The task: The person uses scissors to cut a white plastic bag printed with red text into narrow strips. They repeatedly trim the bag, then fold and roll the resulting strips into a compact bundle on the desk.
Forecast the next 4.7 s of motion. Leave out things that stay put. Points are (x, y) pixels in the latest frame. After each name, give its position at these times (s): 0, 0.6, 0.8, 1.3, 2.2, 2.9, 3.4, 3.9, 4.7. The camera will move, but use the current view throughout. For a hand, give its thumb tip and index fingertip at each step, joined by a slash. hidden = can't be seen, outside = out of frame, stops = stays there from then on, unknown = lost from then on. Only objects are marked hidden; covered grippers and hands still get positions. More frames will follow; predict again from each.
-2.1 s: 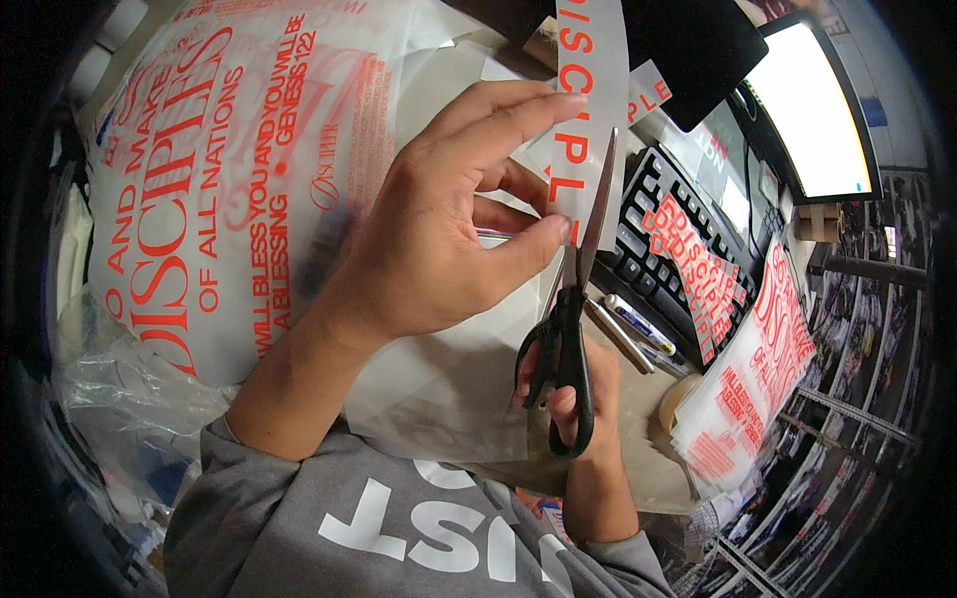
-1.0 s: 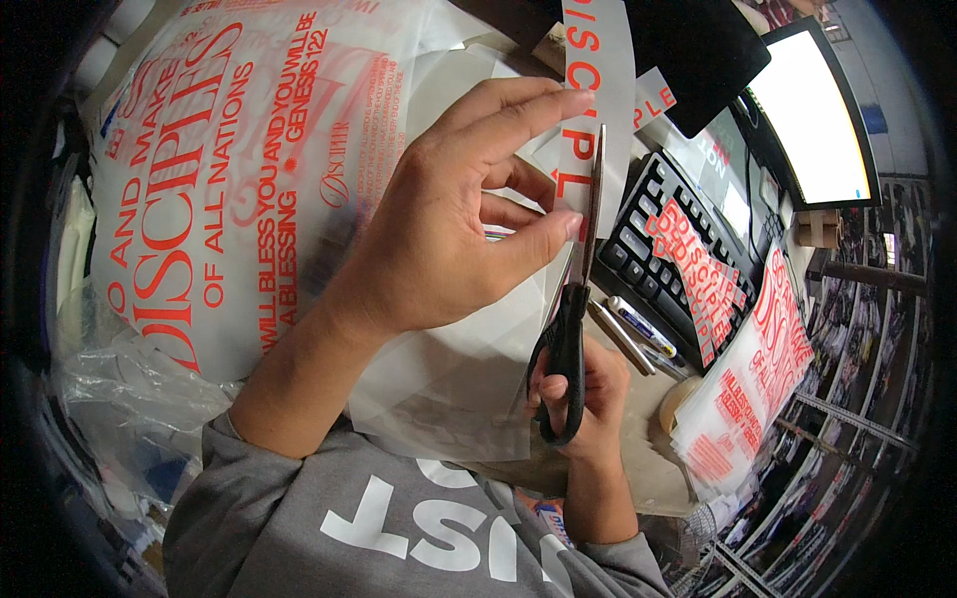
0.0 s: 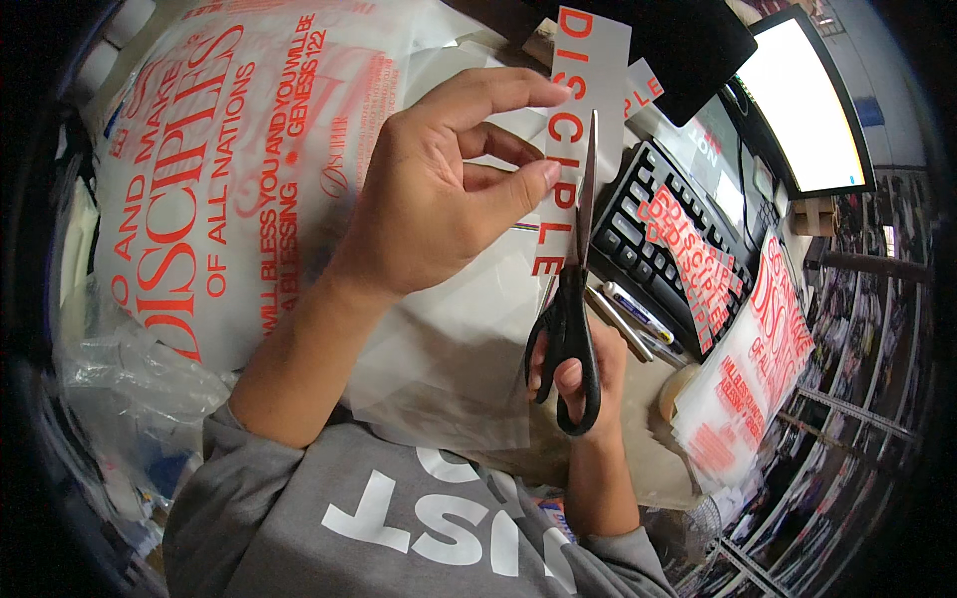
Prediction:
black-handled scissors: (574, 272) (586, 264) (585, 264) (583, 262) (602, 251) (625, 233) (697, 265) (648, 415) (826, 316)
narrow film strip with red DISCIPLE lettering: (571, 147) (590, 158) (590, 158) (585, 158) (601, 188) (572, 189) (587, 203) (552, 387) (736, 277)
left hand: (543, 177)/(559, 92) (557, 206)/(585, 114) (557, 207)/(585, 112) (554, 204)/(578, 106) (566, 233)/(595, 130) (559, 220)/(571, 119) (585, 239)/(592, 133) (537, 144)/(547, 119) (582, 153)/(566, 124)
right hand: (546, 373)/(537, 354) (555, 361)/(541, 349) (544, 359)/(543, 352) (531, 347)/(548, 363) (557, 332)/(557, 346) (580, 309)/(573, 313) (588, 306)/(603, 299) (567, 454)/(583, 445) (748, 343)/(764, 331)

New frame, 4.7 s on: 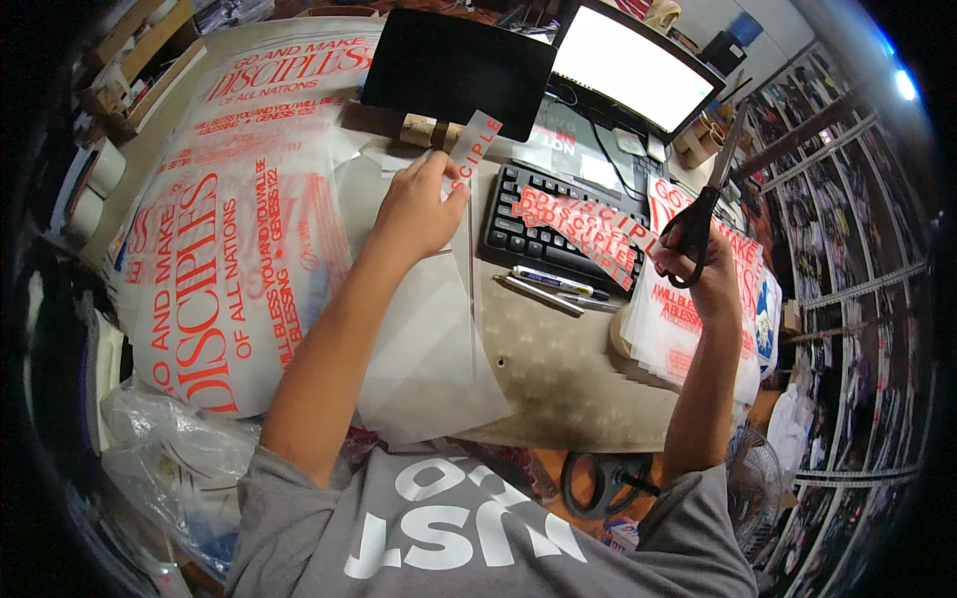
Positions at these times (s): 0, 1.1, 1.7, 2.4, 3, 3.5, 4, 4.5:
black-handled scissors: (707, 199) (544, 228) (562, 169) (481, 255) (485, 243) (488, 244) (486, 244) (494, 238)
narrow film strip with red DISCIPLE lettering: (470, 151) (489, 240) (481, 167) (431, 131) (443, 128) (441, 121) (440, 121) (455, 129)
left hand: (463, 192)/(447, 178) (452, 214)/(464, 201) (477, 207)/(473, 181) (436, 197)/(433, 132) (452, 208)/(451, 140) (452, 205)/(448, 135) (453, 204)/(447, 133) (464, 217)/(461, 140)
right hand: (652, 259)/(663, 244) (518, 248)/(529, 234) (507, 209)/(519, 216) (479, 310)/(480, 319) (480, 294)/(480, 310) (471, 308)/(487, 316) (460, 304)/(488, 319) (469, 295)/(493, 313)

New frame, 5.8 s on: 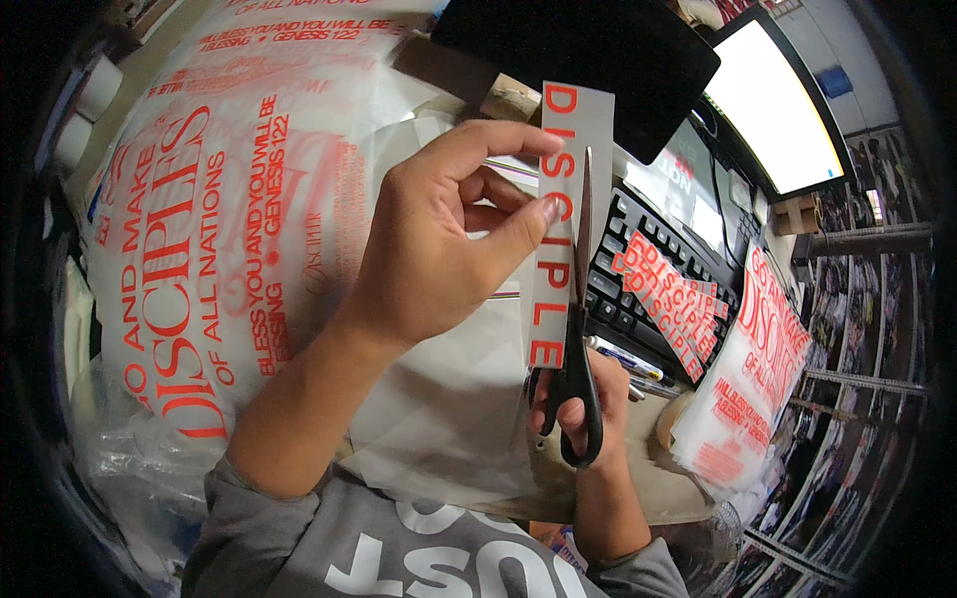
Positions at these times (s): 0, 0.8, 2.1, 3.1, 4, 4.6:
black-handled scissors: (576, 311) (591, 298) (702, 290) (744, 263) (751, 337) (751, 329)
narrow film strip with red DISCIPLE lettering: (562, 218) (584, 245) (595, 254) hidden hidden hidden
large translucent sheet with red GO AND MAKE DISCIPLES print: (233, 236) (233, 236) (233, 236) (233, 236) (320, 282) (318, 252)
left hand: (546, 212)/(553, 146) (569, 246)/(579, 174) (560, 257)/(579, 235) (543, 317)/(525, 273) (327, 249)/(298, 202) (180, 204)/(163, 178)
right hand: (546, 416)/(544, 394) (549, 385)/(547, 381) (607, 325)/(633, 312) (709, 279)/(712, 279) (717, 340)/(703, 338) (715, 338)/(697, 334)

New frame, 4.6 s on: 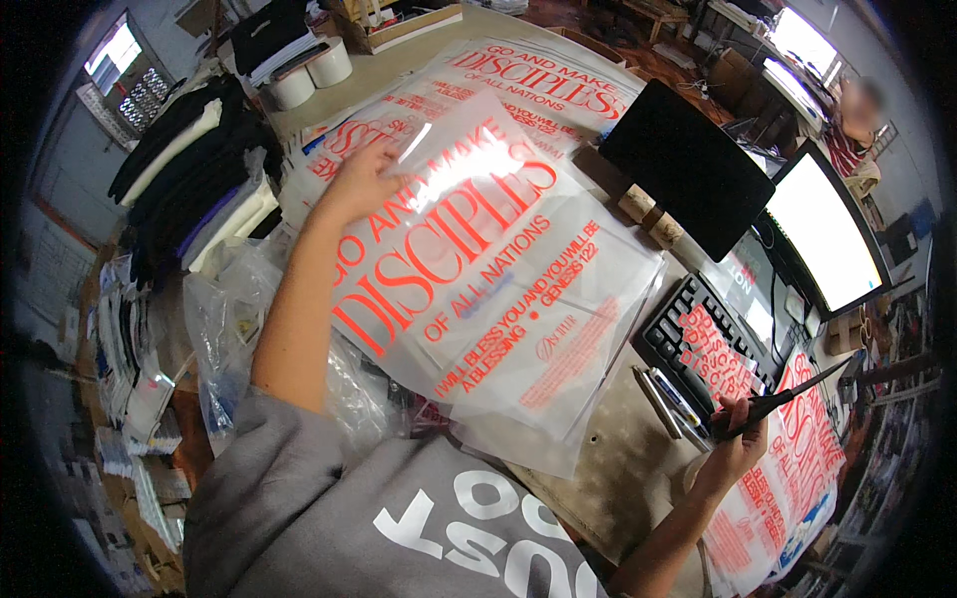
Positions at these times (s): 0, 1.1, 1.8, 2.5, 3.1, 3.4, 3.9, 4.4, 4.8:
black-handled scissors: (778, 399) (722, 378) (551, 470) (548, 435) (551, 437) (550, 441) (552, 420) (550, 416) (558, 383)
large translucent sheet with red GO AND MAKE DISCIPLES print: (476, 269) (491, 268) (468, 256) (459, 265) (456, 276) (455, 276) (455, 266) stops
left hand: (403, 182)/(392, 160) (579, 359)/(582, 295) (518, 360)/(537, 334) (520, 385)/(535, 365) (526, 387)/(530, 382) (526, 389)/(530, 384) (523, 391)/(520, 390) (518, 393)/(516, 393) (514, 402)/(516, 395)
right hand: (746, 400)/(734, 402) (690, 406)/(683, 417) (545, 505)/(531, 518) (524, 467)/(517, 483) (516, 466)/(516, 485) (513, 469)/(517, 492) (523, 446)/(518, 480) (520, 439)/(519, 472) (528, 410)/(521, 444)

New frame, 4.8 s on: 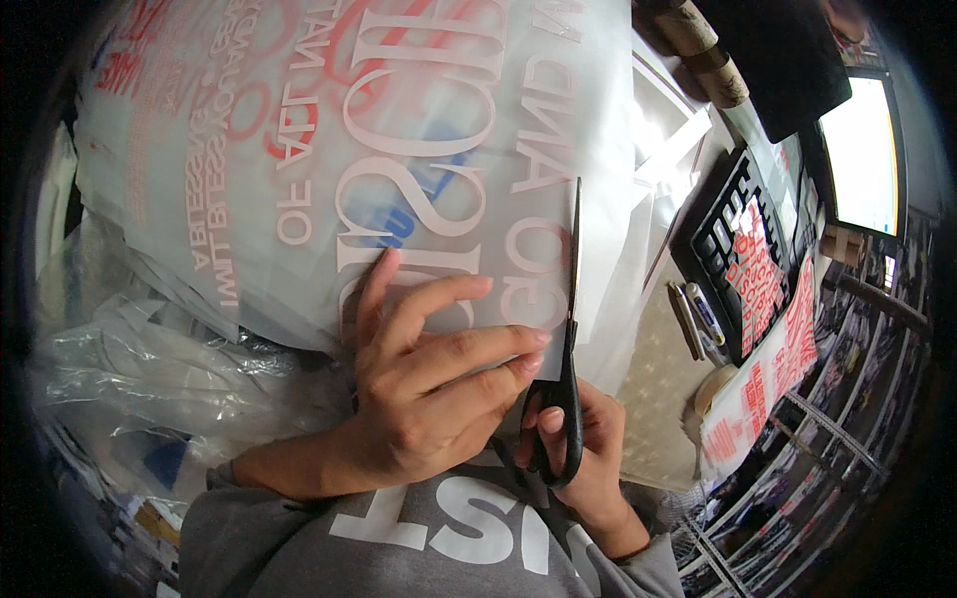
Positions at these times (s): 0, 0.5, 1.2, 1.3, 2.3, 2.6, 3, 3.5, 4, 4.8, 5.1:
black-handled scissors: (570, 329) (581, 292) (590, 251) (591, 247) (604, 179) (616, 142) (629, 105) (649, 54) (681, 120) (659, 175) (765, 195)
large translucent sheet with red GO AND MAKE DISCIPLES print: (332, 135) (333, 136) (337, 121) (336, 118) (333, 104) (337, 104) (349, 97) (362, 101) (332, 53) (309, 11) outside
long blank translucent film offcut: hidden hidden hidden hidden hidden hidden hidden (621, 302) (640, 331) (613, 370) (598, 362)
left hand: (509, 378)/(513, 373) (512, 401)/(507, 396) (509, 416)/(506, 413) (505, 417)/(508, 414) (504, 428)/(510, 417) (497, 438)/(504, 427) (497, 440)/(503, 431) (484, 450)/(486, 449) (313, 374)/(313, 378) (511, 54)/(525, 8) (543, 130)/(586, 51)
right hand: (544, 407)/(525, 420) (536, 367)/(532, 385) (557, 329)/(532, 333) (554, 326)/(533, 328) (563, 248)/(562, 297) (583, 204)/(569, 261) (603, 158)/(578, 211) (622, 92)/(599, 149) (642, 165)/(629, 205) (601, 229)/(600, 232) (712, 200)/(670, 176)

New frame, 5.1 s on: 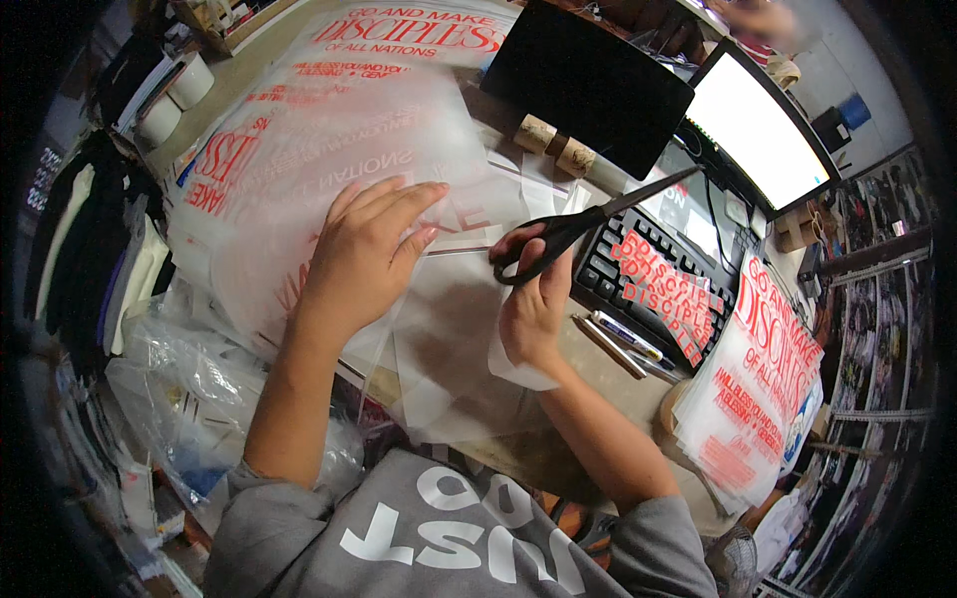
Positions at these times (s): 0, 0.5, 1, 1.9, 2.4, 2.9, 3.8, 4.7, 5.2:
black-handled scissors: (592, 217) (602, 216) (585, 259) (532, 406) (539, 427) (523, 418) (530, 427) (533, 372) (531, 343)
large translucent sheet with red GO AND MAKE DISCIPLES print: (351, 179) (335, 172) (323, 181) (373, 239) (376, 248) (377, 249) (374, 247) (371, 240) (370, 239)
left hand: (426, 233)/(435, 188) (459, 426)/(473, 415) (443, 213)/(437, 177) (440, 353)/(465, 307) (474, 376)/(494, 360) (474, 386)/(500, 367) (481, 390)/(501, 370) (484, 398)/(496, 382) (481, 407)/(492, 392)
right hand: (539, 237)/(521, 237) (567, 257)/(541, 267) (537, 301)/(527, 306) (548, 445)/(519, 463) (538, 471)/(520, 483) (512, 463)/(503, 479) (496, 476)/(507, 488) (502, 421)/(510, 442) (505, 388)/(510, 419)

